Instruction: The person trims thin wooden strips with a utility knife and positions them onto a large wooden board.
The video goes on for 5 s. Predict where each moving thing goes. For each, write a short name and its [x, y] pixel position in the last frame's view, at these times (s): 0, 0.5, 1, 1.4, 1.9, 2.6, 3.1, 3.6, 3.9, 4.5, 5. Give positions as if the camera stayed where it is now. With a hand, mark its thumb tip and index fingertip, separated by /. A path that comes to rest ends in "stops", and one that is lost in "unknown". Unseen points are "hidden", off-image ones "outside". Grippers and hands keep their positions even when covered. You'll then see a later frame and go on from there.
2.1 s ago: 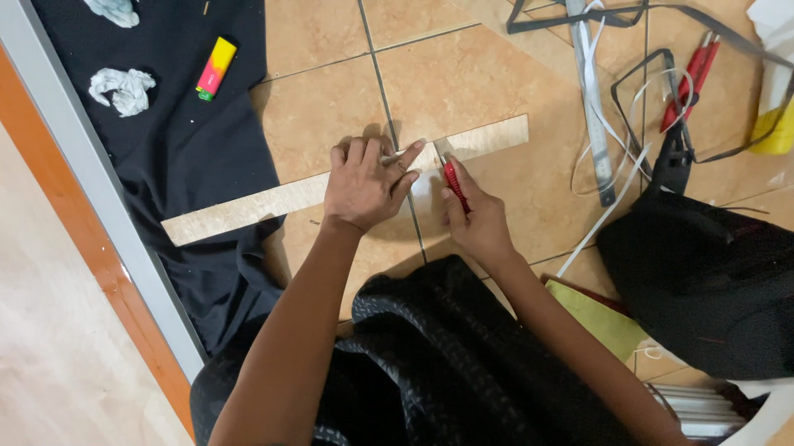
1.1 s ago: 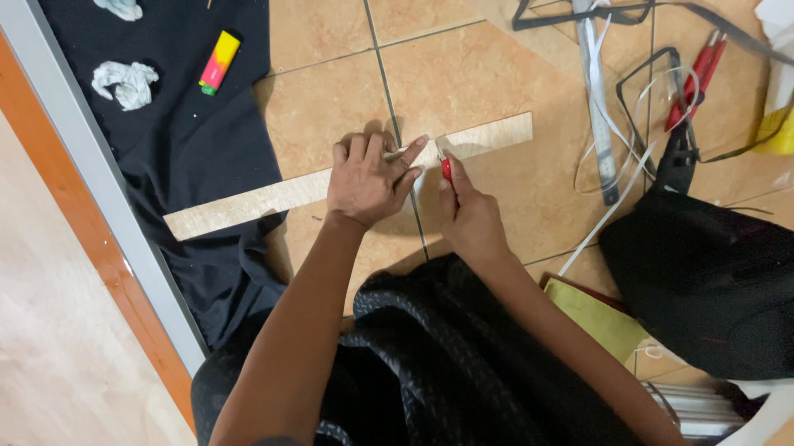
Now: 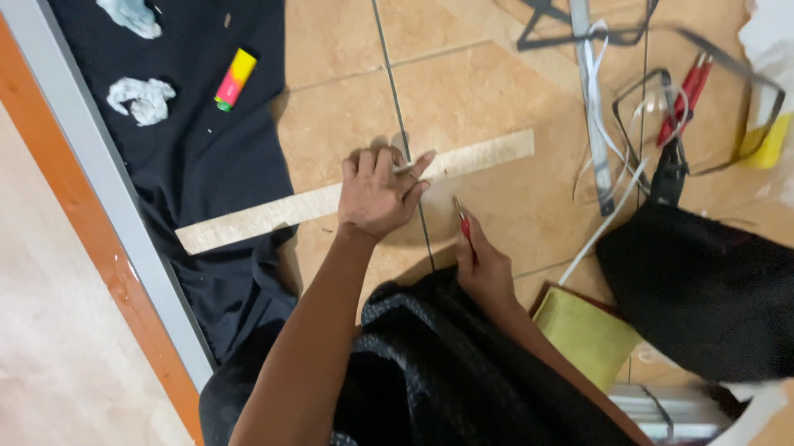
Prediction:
red utility knife: [465, 228] [464, 186] [459, 183] [464, 224] [485, 179] [536, 230] [546, 207] stops
thin wooden strip: [354, 198] [356, 196] [357, 195] [359, 197] [353, 201] [274, 189] [396, 174] [398, 175] [398, 175] [374, 152] [392, 171]
thin wooden strip: [490, 20] [490, 20] [490, 20] [490, 20] [490, 20] [490, 20] [490, 20] outside [697, 48] [392, 176] [424, 202]
short wooden offcut: hidden hidden hidden hidden hidden [559, 251] [560, 238] [562, 224] stops
long gray strap: [593, 36] [593, 36] [593, 36] [593, 36] [593, 36] [593, 36] [593, 36] [620, 5] [609, 0] [553, 52] [553, 52]
left hand: [428, 179]/[436, 153] [430, 179]/[437, 151] [430, 179]/[437, 151] [429, 178]/[437, 152] [440, 196]/[432, 166] [423, 199]/[426, 166] [457, 250]/[467, 207] [371, 204]/[349, 175] [361, 184]/[353, 177] [325, 109]/[263, 56] [338, 122]/[288, 67]
right hand: [461, 234]/[467, 207] [464, 192]/[464, 166] [459, 192]/[462, 164] [456, 231]/[461, 203] [469, 193]/[482, 163] [521, 241]/[537, 216] [528, 118]/[534, 94] [581, 39]/[594, 36] outside [442, 245]/[459, 220] [452, 245]/[477, 224]

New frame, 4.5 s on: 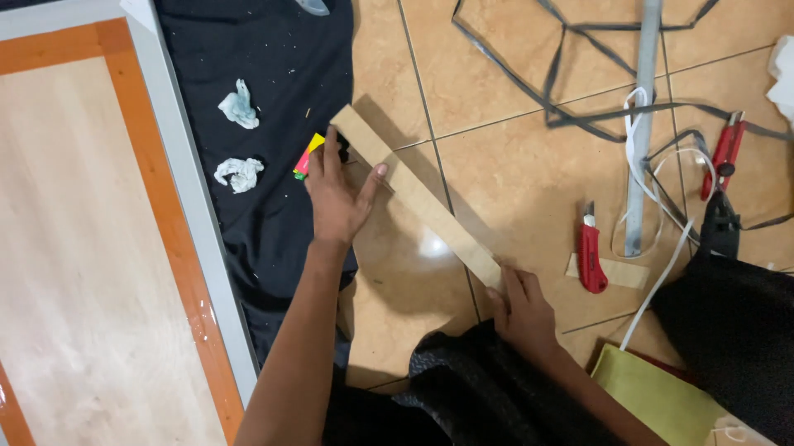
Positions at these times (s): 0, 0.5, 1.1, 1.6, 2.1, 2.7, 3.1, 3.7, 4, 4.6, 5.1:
red utility knife: [591, 251] [591, 251] [591, 251] [591, 251] [591, 251] [591, 251] [591, 251] [591, 251] [591, 251] [622, 248] [518, 243]
thin wooden strip: [424, 204] [440, 221] [424, 242] [429, 244] [430, 242] [359, 240] [355, 241] [369, 291] [373, 281] [374, 269] [374, 265]
thin wooden strip: [440, 225] [470, 250] [438, 269] [438, 273] [441, 272] [399, 247] [418, 242] [451, 271] [444, 262] [430, 252] [429, 249]
left hand: [384, 170]/[336, 131] [394, 180]/[356, 138] [308, 186]/[305, 142] [337, 180]/[331, 149] [341, 169]/[341, 145] [196, 187]/[193, 174] [240, 204]/[181, 205] [489, 282]/[485, 239] [486, 269]/[493, 256] [466, 242]/[477, 234] [462, 240]/[474, 231]
right hand: [489, 292]/[504, 267] [499, 292]/[523, 271] [503, 329]/[516, 298] [513, 329]/[518, 295] [518, 325]/[518, 285] [528, 293]/[522, 277] [532, 277]/[523, 263] [514, 270]/[498, 258] [522, 251]/[521, 232] [607, 261]/[622, 239] [519, 259]/[521, 231]

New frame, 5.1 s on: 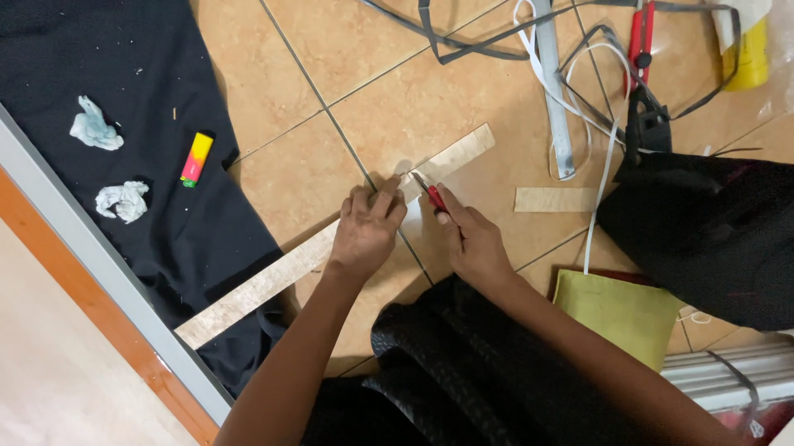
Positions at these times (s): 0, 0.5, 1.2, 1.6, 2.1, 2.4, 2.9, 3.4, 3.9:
red utility knife: [437, 201] [431, 200] [439, 219] [438, 196] [428, 199] [431, 205] [437, 199] [432, 201] [493, 200]
thin wooden strip: [299, 261] [298, 264] [298, 262] [306, 264] [304, 263] [301, 262] [306, 264] [304, 264] [310, 276]
left hand: [388, 210]/[398, 197] [388, 213]/[399, 198] [389, 216]/[400, 200] [389, 213]/[398, 195] [390, 213]/[399, 196] [389, 213]/[399, 195] [389, 212]/[400, 196] [389, 211]/[398, 195] [403, 218]/[401, 192]
right hand: [444, 216]/[438, 187] [438, 216]/[432, 187] [450, 239]/[441, 209] [449, 219]/[446, 187] [443, 222]/[430, 191] [453, 232]/[438, 202] [455, 223]/[444, 195] [453, 227]/[438, 199] [487, 213]/[488, 190]

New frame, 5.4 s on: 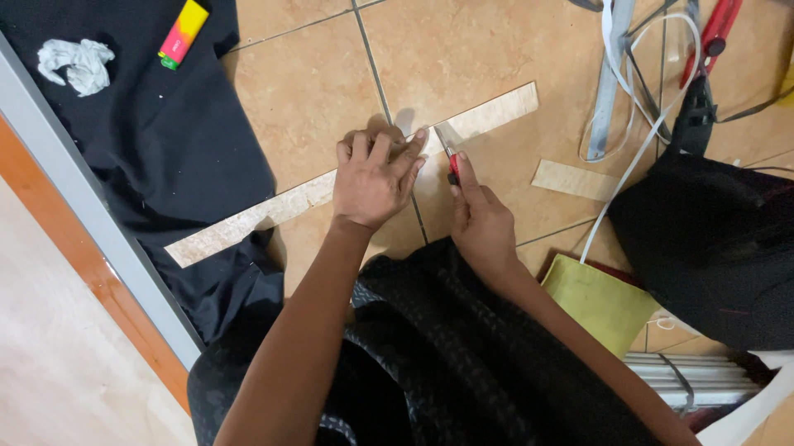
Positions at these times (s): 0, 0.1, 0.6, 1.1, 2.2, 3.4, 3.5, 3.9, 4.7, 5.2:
red utility knife: [454, 167] [452, 167] [451, 176] [467, 179] [459, 168] [451, 171] [449, 171] [455, 189] [547, 125] [547, 125]
thin wooden strip: [351, 180] [351, 180] [351, 178] [352, 178] [351, 181] [349, 182] [349, 181] [351, 181] [288, 240] outside
left hand: [423, 157]/[427, 135] [422, 157]/[426, 135] [418, 156]/[425, 135] [420, 156]/[426, 134] [418, 155]/[425, 134] [419, 155]/[424, 133] [419, 155]/[424, 133] [417, 154]/[423, 133] [440, 232]/[435, 214] outside
right hand: [456, 190]/[459, 158] [456, 191]/[456, 157] [461, 206]/[455, 164] [468, 202]/[471, 168] [458, 186]/[459, 155] [461, 193]/[454, 160] [460, 196]/[454, 163] [469, 222]/[458, 187] [426, 61]/[409, 27] [421, 48]/[424, 32]

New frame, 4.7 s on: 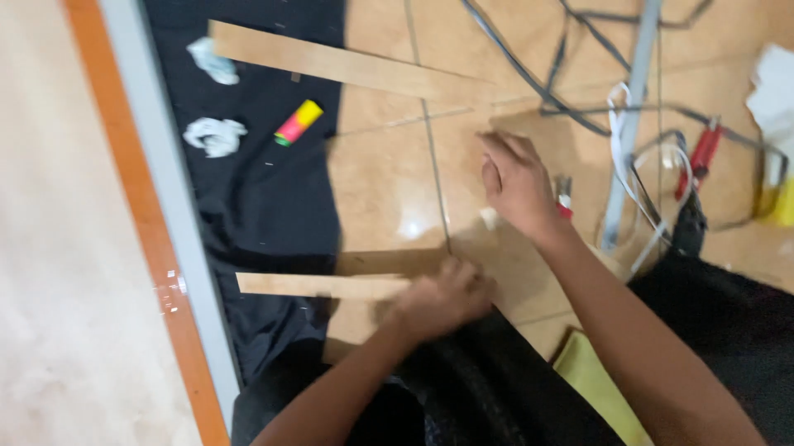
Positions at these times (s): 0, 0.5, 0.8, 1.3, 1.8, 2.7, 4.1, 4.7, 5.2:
thin wooden strip: [357, 71] [385, 93] [442, 83] [261, 149] [88, 391] outside outside [132, 440] [132, 440]
thin wooden strip: [354, 287] outside outside outside outside outside outside stops
left hand: [487, 296]/[484, 281] outside outside outside outside outside outside outside outside
right hand: [486, 161]/[477, 136] [486, 152]/[489, 142] [496, 183]/[521, 158] [382, 202]/[402, 183] [229, 368]/[230, 336] [158, 425]/[149, 418] [177, 418]/[137, 392] [204, 443]/[178, 445] outside

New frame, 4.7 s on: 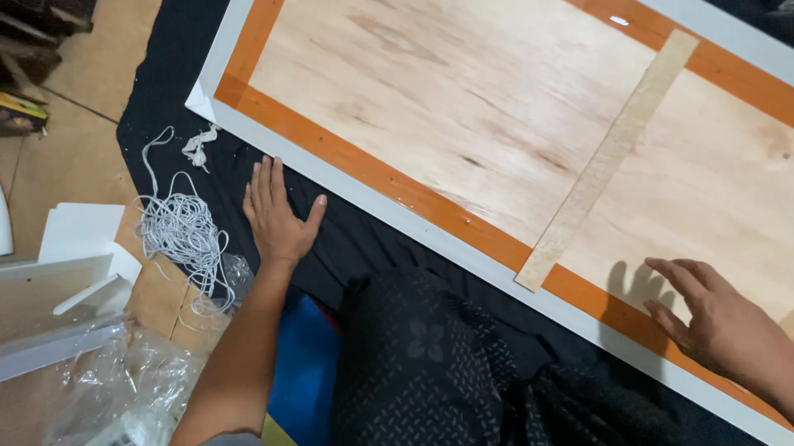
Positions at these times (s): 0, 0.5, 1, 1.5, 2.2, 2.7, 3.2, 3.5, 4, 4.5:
right hand: [654, 309]/[654, 260] [616, 271]/[620, 209] [477, 268]/[469, 221] [454, 268]/[441, 221] [454, 281]/[443, 231] [427, 252]/[415, 205] [431, 251]/[420, 209] [453, 265]/[441, 214] [411, 229]/[386, 181] [582, 276]/[593, 235]

